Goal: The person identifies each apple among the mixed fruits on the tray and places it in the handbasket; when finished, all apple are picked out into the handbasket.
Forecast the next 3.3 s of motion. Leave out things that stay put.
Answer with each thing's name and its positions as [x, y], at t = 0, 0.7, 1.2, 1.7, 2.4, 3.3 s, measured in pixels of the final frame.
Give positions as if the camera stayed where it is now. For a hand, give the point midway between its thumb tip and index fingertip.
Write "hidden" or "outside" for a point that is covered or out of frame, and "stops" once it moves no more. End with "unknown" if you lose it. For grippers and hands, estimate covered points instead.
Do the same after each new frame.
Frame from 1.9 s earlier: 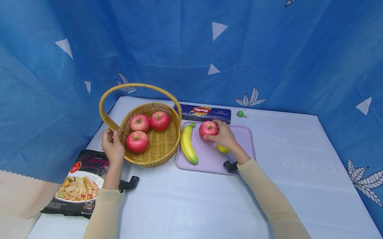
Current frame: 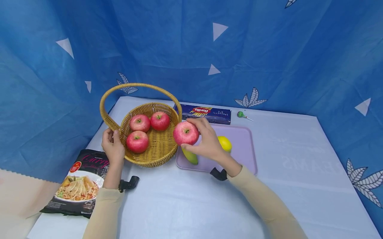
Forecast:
red apple: [186, 134] [154, 132] [156, 133] [157, 134] [157, 137] [157, 137]
right hand: [183, 133] [150, 131] [153, 131] [154, 134] [155, 137] [155, 137]

